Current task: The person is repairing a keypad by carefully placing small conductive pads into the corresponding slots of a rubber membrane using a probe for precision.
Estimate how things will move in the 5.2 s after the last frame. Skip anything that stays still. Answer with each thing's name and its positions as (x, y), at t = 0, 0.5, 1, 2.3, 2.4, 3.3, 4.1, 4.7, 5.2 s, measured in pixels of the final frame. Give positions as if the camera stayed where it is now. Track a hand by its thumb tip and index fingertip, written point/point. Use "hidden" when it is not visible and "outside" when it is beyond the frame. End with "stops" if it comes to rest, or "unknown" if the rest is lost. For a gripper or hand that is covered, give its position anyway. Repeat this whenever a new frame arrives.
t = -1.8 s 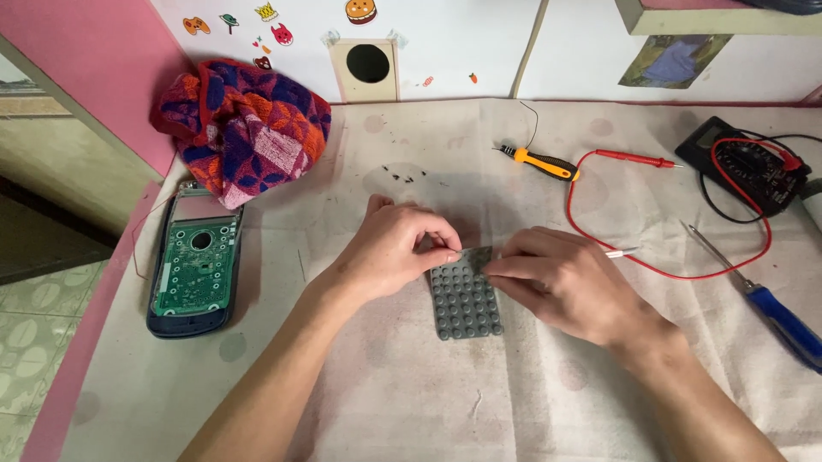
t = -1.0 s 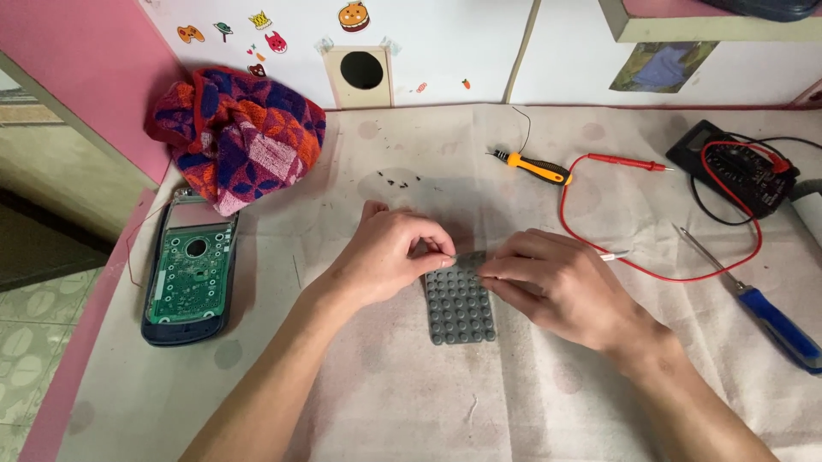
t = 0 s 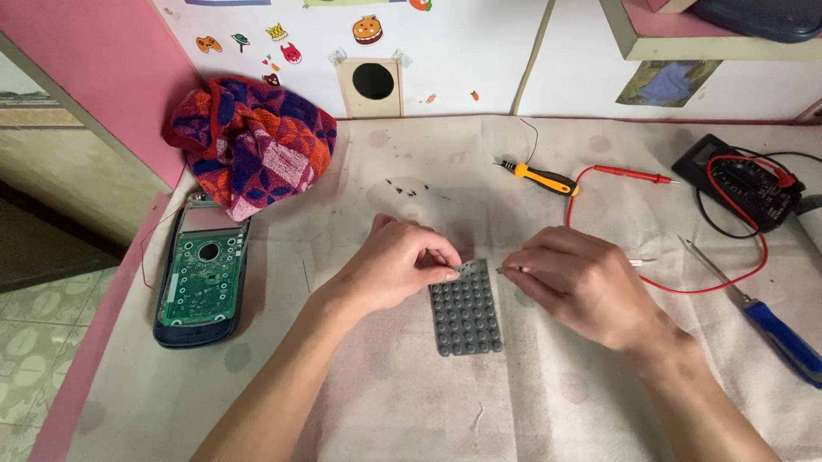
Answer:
thin white-handled probe: (572, 266) (565, 277) (564, 276) (564, 280) (562, 280) (564, 280) (562, 277) (564, 277) (576, 270)
right hand: (515, 271)/(507, 269) (506, 291)/(501, 288) (499, 289)/(496, 286) (506, 298)/(507, 296) (502, 299)/(501, 296) (505, 295)/(502, 295) (500, 296)/(499, 298) (499, 297)/(506, 303) (509, 281)/(507, 278)

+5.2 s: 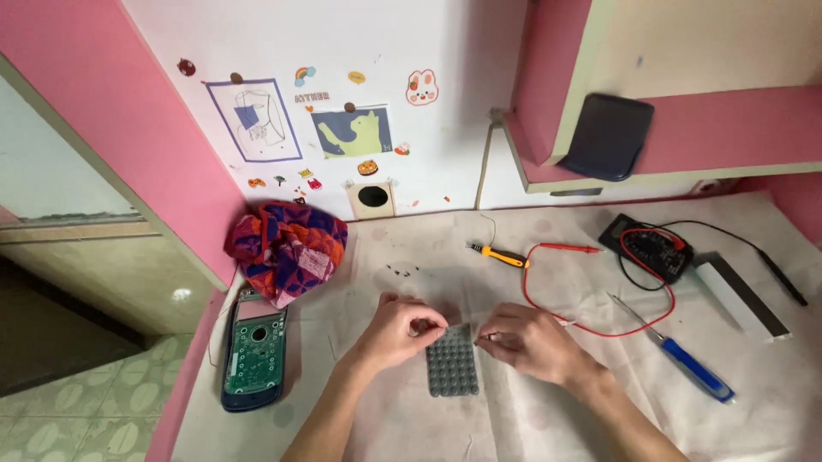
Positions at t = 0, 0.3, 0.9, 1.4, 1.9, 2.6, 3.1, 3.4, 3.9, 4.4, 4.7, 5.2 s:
thin white-handled probe: (527, 331) (527, 340) (520, 343) (526, 342) (519, 344) (522, 343) (521, 344) stops
right hand: (480, 342)/(478, 340) (480, 352)/(481, 348) (480, 360)/(476, 356) (485, 364)/(486, 358) (477, 369)/(479, 363) (482, 359)/(481, 355) (480, 364)/(479, 359) (479, 366)/(478, 361) (480, 363)/(479, 359) (478, 359)/(475, 356) (477, 362)/(476, 361) (474, 366)/(474, 363)

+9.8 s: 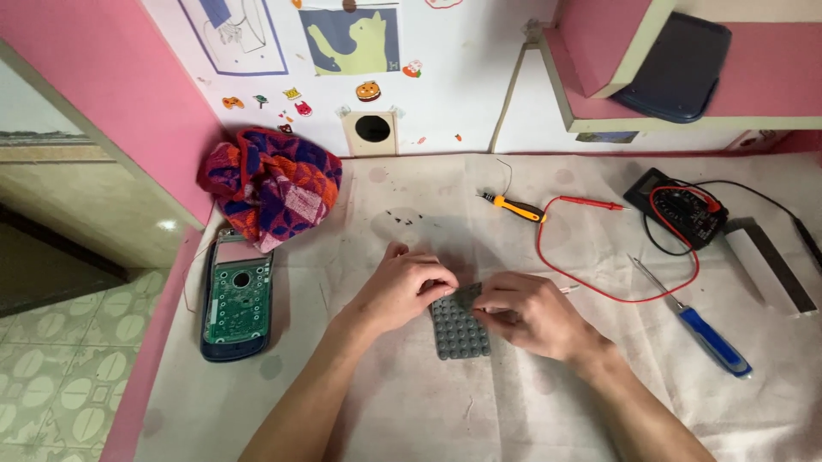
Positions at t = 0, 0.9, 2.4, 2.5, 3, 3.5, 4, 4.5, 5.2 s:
thin white-handled probe: (525, 298) (518, 303) (530, 298) (518, 303) (506, 304) (504, 306) stops
right hand: (480, 316)/(476, 313) (474, 323)/(470, 322) (482, 314)/(480, 314) (471, 321)/(468, 320) (461, 322)/(463, 323) (459, 317)/(456, 321) (461, 318)/(459, 321) (449, 329)/(448, 330) (451, 325)/(453, 327)

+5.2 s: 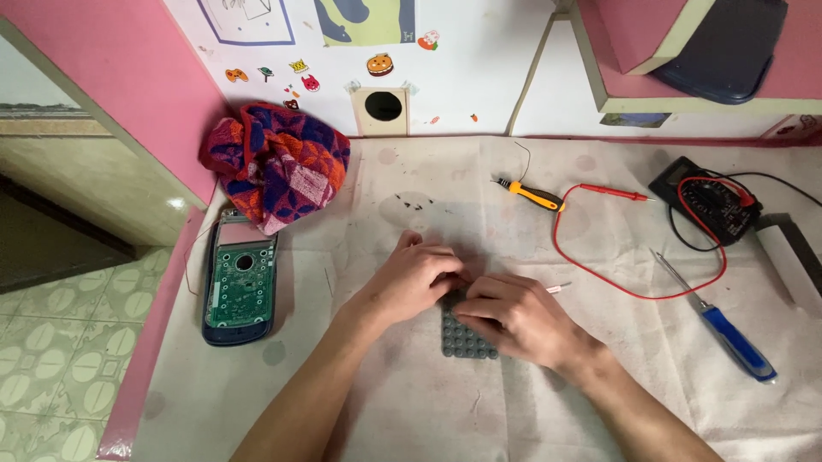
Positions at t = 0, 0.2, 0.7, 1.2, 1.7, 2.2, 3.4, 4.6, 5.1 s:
thin white-handled probe: (512, 299) (518, 296) (522, 298) (525, 297) (526, 278) (509, 299) stops
left hand: (454, 279)/(454, 287) (455, 279)/(453, 286) (453, 279)/(459, 285) (453, 279)/(456, 286) (466, 280)/(466, 284) (452, 292)/(460, 296) (436, 282)/(442, 296) (440, 283)/(455, 291) (451, 287)/(448, 290)
right hand: (461, 315)/(463, 317) (466, 308)/(464, 309) (466, 317)/(468, 316) (468, 316)/(473, 319) (500, 282)/(499, 273) (458, 318)/(454, 312) (458, 318)/(456, 323) (457, 318)/(456, 324) (469, 314)/(461, 316)

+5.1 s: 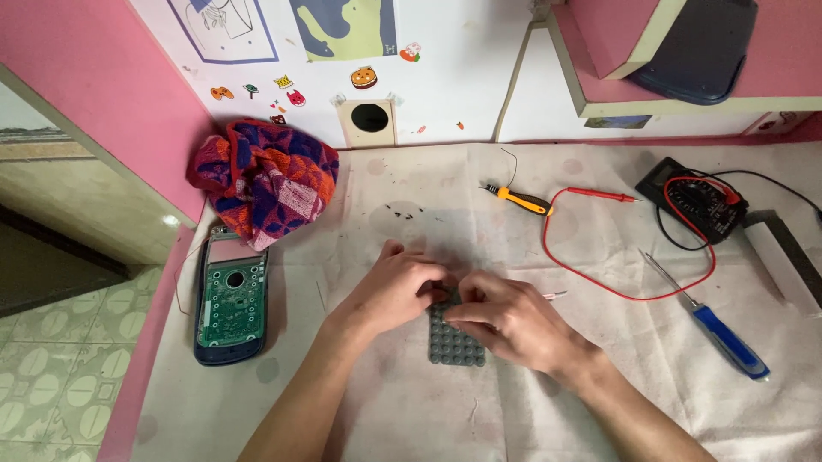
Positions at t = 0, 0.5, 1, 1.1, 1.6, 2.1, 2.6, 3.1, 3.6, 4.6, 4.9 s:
thin white-handled probe: (505, 305) (518, 306) (514, 308) (510, 305) (517, 308) (529, 302) (527, 307) stops
right hand: (461, 322)/(454, 324) (473, 331)/(465, 332) (470, 331)/(461, 333) (468, 327)/(459, 329) (474, 333)/(464, 333) (482, 322)/(473, 321) (480, 326)/(476, 328) (478, 330)/(468, 327) (475, 338)/(469, 333) stops

